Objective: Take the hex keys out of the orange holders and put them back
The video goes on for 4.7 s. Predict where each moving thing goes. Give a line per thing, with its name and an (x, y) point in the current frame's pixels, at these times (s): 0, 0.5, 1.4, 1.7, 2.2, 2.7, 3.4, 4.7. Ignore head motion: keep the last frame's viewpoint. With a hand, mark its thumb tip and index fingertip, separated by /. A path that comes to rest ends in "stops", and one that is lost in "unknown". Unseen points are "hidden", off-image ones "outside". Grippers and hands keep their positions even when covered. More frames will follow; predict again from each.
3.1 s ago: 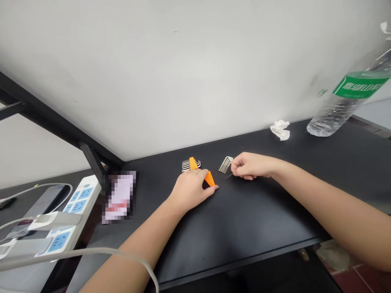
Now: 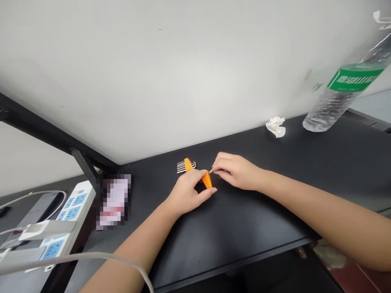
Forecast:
orange hex key holder: (207, 181) (203, 176) (201, 177) (204, 179) (204, 179) (202, 175) (200, 173) (203, 177)
largest silver hex key: (211, 171) (202, 167) hidden hidden hidden hidden hidden hidden
second-largest silver hex key: (221, 167) (223, 167) (209, 167) (210, 169) (209, 170) (205, 168) (203, 166) hidden
medium-large silver hex key: (218, 171) (218, 171) (218, 171) (218, 171) hidden hidden (229, 164) (209, 170)
left hand: (215, 190)/(211, 179) (210, 184)/(206, 163) (209, 183)/(205, 165) (210, 185)/(207, 167) (211, 186)/(209, 165) (210, 184)/(205, 161) (207, 180)/(201, 158) (209, 184)/(205, 166)
right hand: (218, 171)/(213, 176) (233, 161)/(230, 163) (222, 164)/(218, 167) (222, 165)/(216, 168) (223, 168)/(214, 171) (219, 175)/(211, 170) (240, 163)/(238, 163) (226, 169)/(215, 173)

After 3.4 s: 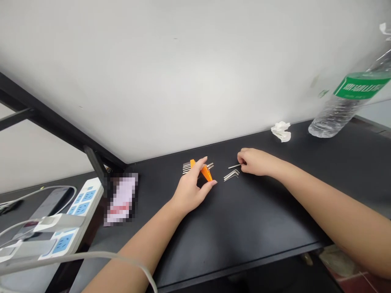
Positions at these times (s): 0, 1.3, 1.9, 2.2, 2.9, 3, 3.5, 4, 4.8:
orange hex key holder: (206, 173) (209, 178) (215, 181) (212, 180) (209, 175) (209, 176) (210, 178) (209, 176) (207, 174)
medium-large silver hex key: (235, 166) (217, 171) (219, 172) (216, 172) hidden hidden hidden hidden hidden
medium silver hex key: (230, 173) (230, 173) (230, 173) (230, 173) (230, 173) (230, 172) (230, 170) (221, 170) hidden
left hand: (213, 181)/(207, 159) (215, 185)/(211, 167) (221, 189)/(218, 169) (216, 185)/(218, 168) (214, 181)/(217, 172) (214, 181)/(217, 172) (215, 183)/(214, 165) (215, 184)/(211, 166) (213, 179)/(215, 169)
right hand: (245, 166)/(243, 166) (233, 170)/(221, 174) (222, 177)/(223, 182) (221, 175)/(218, 179) (240, 167)/(236, 168) (238, 169)/(234, 169) (238, 170)/(237, 170) (229, 169)/(222, 175) (234, 170)/(234, 170)

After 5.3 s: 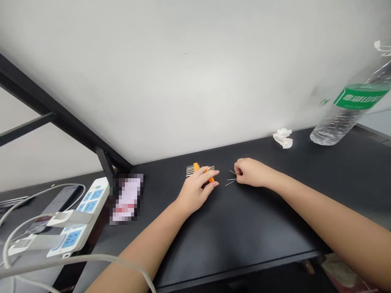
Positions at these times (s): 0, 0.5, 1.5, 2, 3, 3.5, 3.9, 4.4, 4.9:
small silver hex key: (233, 173) (219, 179) (217, 177) hidden hidden hidden hidden hidden hidden
thin silver hex key: (232, 180) hidden hidden (222, 177) (221, 177) (220, 183) (219, 182) (214, 178) hidden
left hand: (215, 182)/(217, 173) (218, 186)/(216, 171) (217, 186)/(213, 166) (216, 184)/(216, 172) (216, 186)/(216, 180) (218, 190)/(217, 173) (217, 188)/(217, 171) (214, 184)/(213, 169) (214, 182)/(215, 174)
right hand: (240, 177)/(240, 177) (227, 178)/(223, 183) (224, 177)/(219, 180) (228, 175)/(221, 176) (231, 178)/(232, 183) (232, 180)/(228, 186) (223, 180)/(226, 181) (224, 183)/(215, 180) (239, 184)/(241, 187)

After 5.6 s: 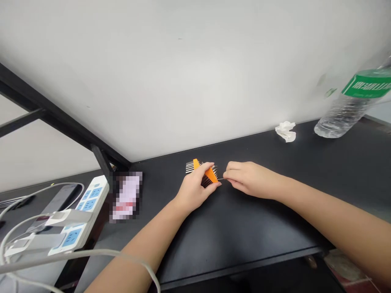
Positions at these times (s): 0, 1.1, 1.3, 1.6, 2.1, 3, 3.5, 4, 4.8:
left hand: (218, 184)/(213, 164) (219, 188)/(218, 170) (218, 186)/(214, 167) (219, 185)/(213, 163) (218, 184)/(218, 165) (225, 191)/(220, 174) (222, 185)/(218, 172) (217, 183)/(212, 171) (217, 184)/(213, 172)
right hand: (231, 180)/(228, 183) (225, 184)/(221, 191) (224, 182)/(216, 179) (218, 190)/(207, 170) (219, 173)/(217, 172) (215, 183)/(226, 190) (217, 175)/(225, 181) (231, 152)/(239, 162) (225, 167)/(233, 170)

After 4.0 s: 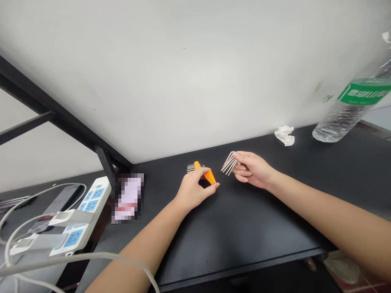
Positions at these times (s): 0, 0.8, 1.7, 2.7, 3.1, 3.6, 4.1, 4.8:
orange hex key holder: (210, 177) (212, 178) (213, 177) (213, 179) (214, 177) (219, 184) (214, 178) (213, 176)
thin silver hex key: hidden (248, 193) (234, 189) (253, 184) stops
left hand: (217, 185)/(213, 173) (218, 186)/(214, 174) (218, 186)/(215, 171) (219, 187)/(216, 172) (219, 187)/(215, 171) (224, 197)/(221, 177) (219, 188)/(215, 173) (218, 186)/(213, 171)
right hand: (232, 154)/(240, 164) (225, 169)/(233, 172) (246, 191)/(247, 195) (245, 182)/(246, 186) (243, 195)/(242, 199) (227, 176)/(224, 176) (228, 178)/(227, 183) (244, 163)/(243, 165)

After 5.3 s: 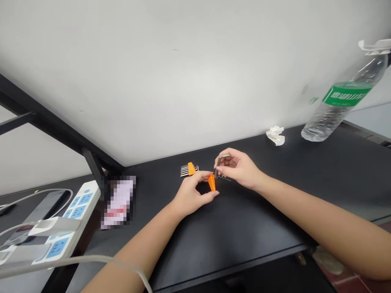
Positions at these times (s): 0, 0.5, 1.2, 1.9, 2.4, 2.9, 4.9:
largest silver hex key: (219, 164) (220, 170) (219, 171) (204, 169) (204, 171) (205, 171) (209, 171)
second-largest silver hex key: (230, 169) (230, 169) (230, 169) (230, 169) (231, 168) (225, 158) (216, 175)
left hand: (217, 194)/(215, 176) (217, 197)/(217, 179) (218, 196)/(216, 176) (212, 186)/(207, 166) (213, 188)/(207, 169) (214, 190)/(210, 167) (215, 187)/(217, 170)
right hand: (218, 169)/(219, 164) (217, 180)/(215, 173) (222, 164)/(223, 165) (242, 164)/(240, 166) (239, 171)/(239, 172) (222, 168)/(220, 165) unknown

